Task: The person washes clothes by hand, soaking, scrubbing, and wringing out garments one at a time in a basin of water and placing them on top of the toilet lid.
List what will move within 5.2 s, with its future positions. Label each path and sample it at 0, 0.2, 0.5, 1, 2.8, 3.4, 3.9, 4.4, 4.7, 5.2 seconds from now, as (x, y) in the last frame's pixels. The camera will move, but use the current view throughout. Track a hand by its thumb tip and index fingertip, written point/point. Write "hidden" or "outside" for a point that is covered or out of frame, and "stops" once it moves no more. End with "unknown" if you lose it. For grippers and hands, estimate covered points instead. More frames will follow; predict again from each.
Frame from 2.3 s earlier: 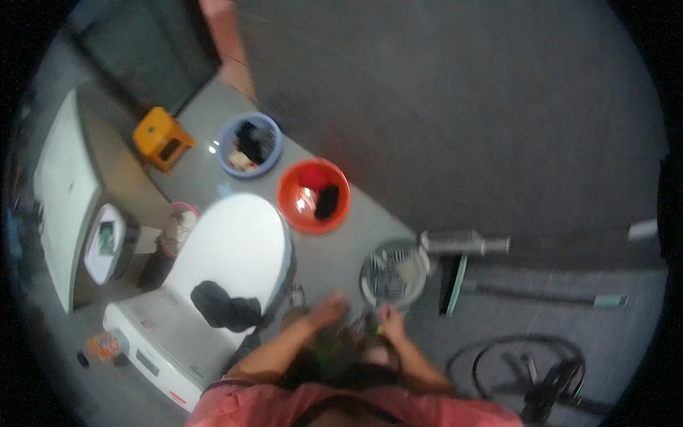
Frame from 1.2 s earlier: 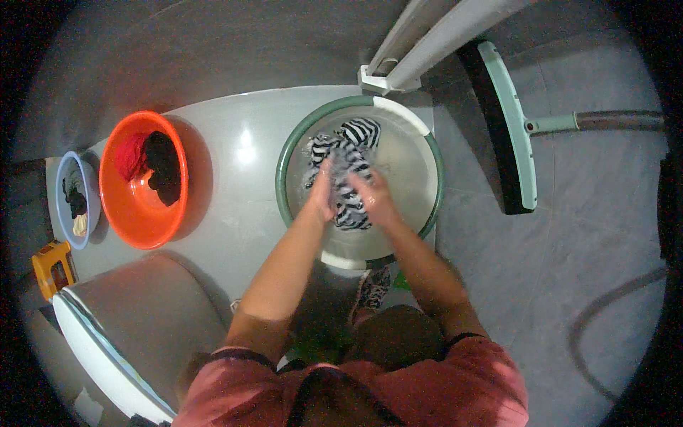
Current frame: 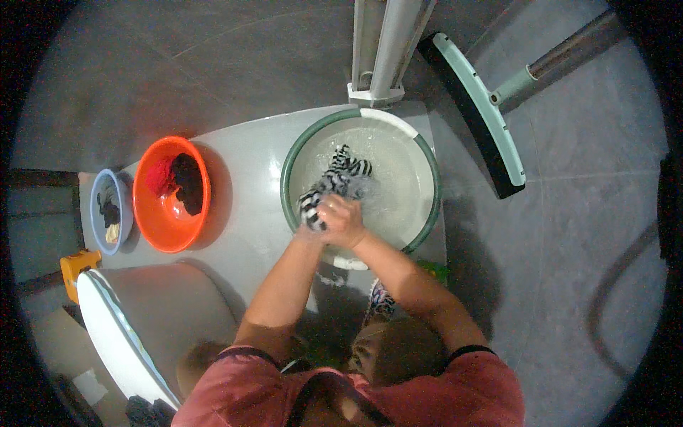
black and white striped garment: (334, 186) (351, 196) (336, 193) (323, 189) (346, 205) (357, 203) (402, 210) (394, 218) (364, 236) (418, 212)
left hand: (335, 180)/(345, 181) (335, 189)/(341, 188) (323, 198)/(308, 199) (328, 189)/(343, 188) (340, 184)/(351, 187) (328, 191)/(326, 198) (372, 207)/(395, 195) (345, 197)/(373, 207) (347, 202)/(369, 201) (395, 238)/(395, 226)
right hand: (310, 222)/(321, 210) (358, 188)/(372, 177) (351, 205)/(362, 173) (330, 210)/(339, 205) (352, 203)/(360, 182) (375, 208)/(372, 183) (430, 177)/(426, 165) (418, 190)/(400, 179) (370, 264)/(362, 200) (372, 185)/(363, 196)

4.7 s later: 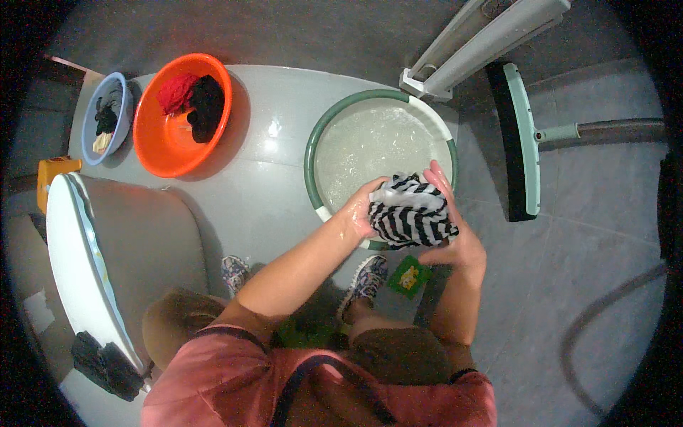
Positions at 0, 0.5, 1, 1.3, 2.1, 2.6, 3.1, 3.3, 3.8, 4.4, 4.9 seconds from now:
black and white striped garment: (412, 212) (468, 207) (376, 203) (342, 200) (64, 242) (59, 257) stops
black garment: (106, 365) (106, 365) (106, 365) (106, 365) (106, 365) (113, 326) (366, 171) (386, 172) (365, 173) (422, 175) (380, 170)
left hand: (394, 175)/(417, 181) (440, 225)/(447, 212) (406, 251)/(404, 245) (375, 241)/(376, 237) (58, 275)/(47, 272) (88, 318)/(72, 294) (349, 147)/(334, 105) (357, 177)/(354, 136) (353, 190)/(348, 169) (407, 176)/(427, 139) (342, 140)/(338, 118)
right hand: (415, 241)/(427, 177) (426, 167)/(411, 174) (355, 189)/(363, 190) (325, 186)/(328, 187) (348, 199)/(338, 193) (274, 213)/(270, 207) (387, 165)/(391, 151) (401, 177)/(407, 171) (376, 197)/(383, 182) (422, 180)/(467, 123) (420, 183)/(431, 164)

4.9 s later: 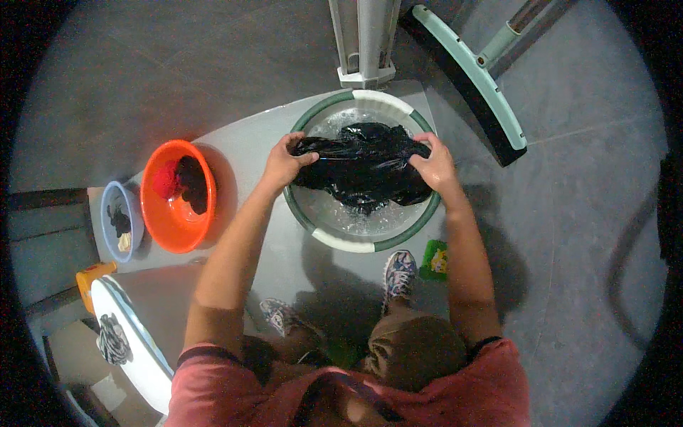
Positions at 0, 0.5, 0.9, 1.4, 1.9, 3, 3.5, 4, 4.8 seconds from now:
black garment: (363, 168) (376, 164) (367, 166) (363, 165) (367, 179) (367, 173) (378, 183) (355, 188) (366, 182)
left hand: (316, 156)/(306, 137) (353, 177)/(346, 162) (340, 171)/(353, 170) (340, 170)/(337, 173) (348, 159)/(364, 165) (352, 187)/(326, 173) (332, 158)/(331, 145) (355, 170)/(348, 142) (345, 173)/(329, 158)
right hand: (409, 162)/(413, 138) (384, 168)/(385, 153) (325, 192)/(324, 173) (374, 172)/(373, 145) (366, 161)/(373, 161) (371, 189)/(375, 185) (434, 171)/(429, 159) (375, 172)/(379, 142) (373, 169)/(381, 143)

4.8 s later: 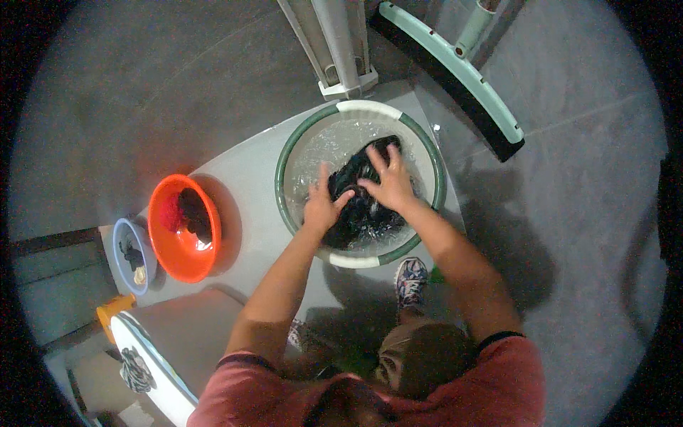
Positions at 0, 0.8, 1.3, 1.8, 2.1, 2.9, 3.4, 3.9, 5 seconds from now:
black garment: (363, 194) (367, 198) (370, 196) (364, 199) (371, 205) (347, 201) (372, 184) (351, 192) (359, 180)
left hand: (340, 187)/(322, 174) (358, 178)/(337, 167) (333, 171)/(347, 173) (354, 189)/(331, 172) (339, 179)/(344, 176) (333, 185)/(323, 178) (338, 179)/(345, 174) (334, 184)/(324, 174) (309, 184)/(306, 181)
right hand: (369, 179)/(373, 151) (375, 158)/(388, 144) (329, 216)/(326, 202) (379, 171)/(389, 149) (369, 178)/(370, 167) (369, 191)/(357, 158) (324, 204)/(327, 189) (373, 203)/(362, 171) (381, 240)/(368, 232)

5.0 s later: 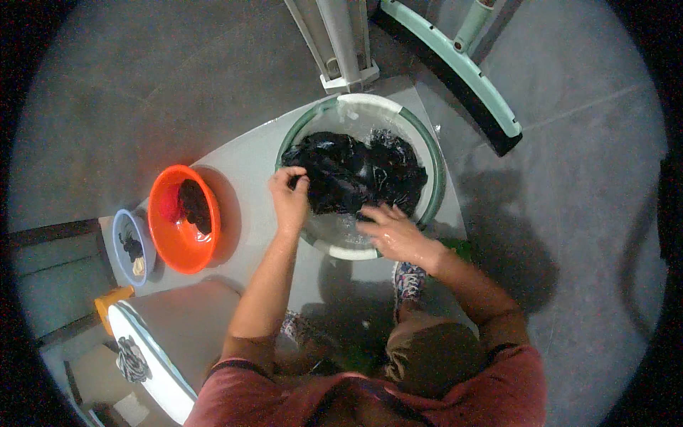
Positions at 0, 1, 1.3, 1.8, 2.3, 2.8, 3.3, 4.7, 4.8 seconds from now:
black garment: (354, 174) (360, 181) (343, 179) (358, 185) (353, 182) (349, 181) (324, 182) stops
left hand: (305, 178)/(302, 175) (335, 164)/(355, 162) (302, 170)/(307, 168) (334, 170)/(346, 174) (326, 167)/(346, 173) (338, 183)/(355, 153) (303, 182)/(330, 151) (299, 168)/(302, 166) (286, 162)/(290, 162)
right hand: (375, 233)/(363, 225) (366, 153)/(373, 147) (378, 176)/(390, 141) (351, 168)/(356, 157) (363, 141)/(368, 140) (377, 164)/(365, 167) (361, 176)/(340, 172) (404, 208)/(397, 195) (411, 204)/(403, 189)

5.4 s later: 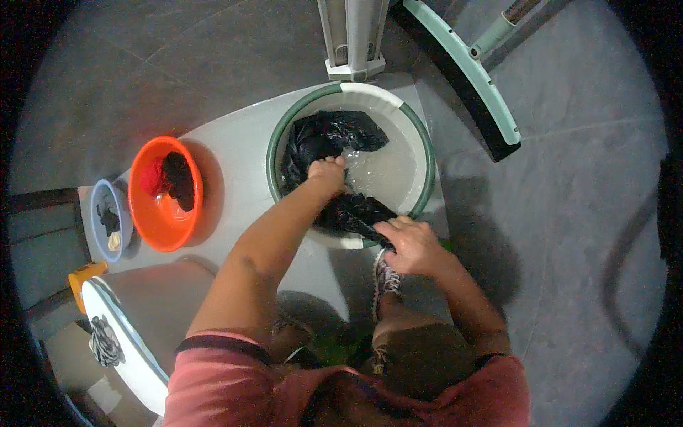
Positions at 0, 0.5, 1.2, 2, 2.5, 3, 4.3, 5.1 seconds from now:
black garment: (326, 155) (356, 149) (349, 157) (300, 226) outside (339, 183) (341, 256) (333, 213)
left hand: (342, 185)/(338, 165) (246, 78)/(243, 77) (328, 200)/(325, 176) unknown
right hand: (387, 252)/(382, 231) (470, 168)/(475, 141) (369, 200)/(368, 175) (285, 86)/outside unknown

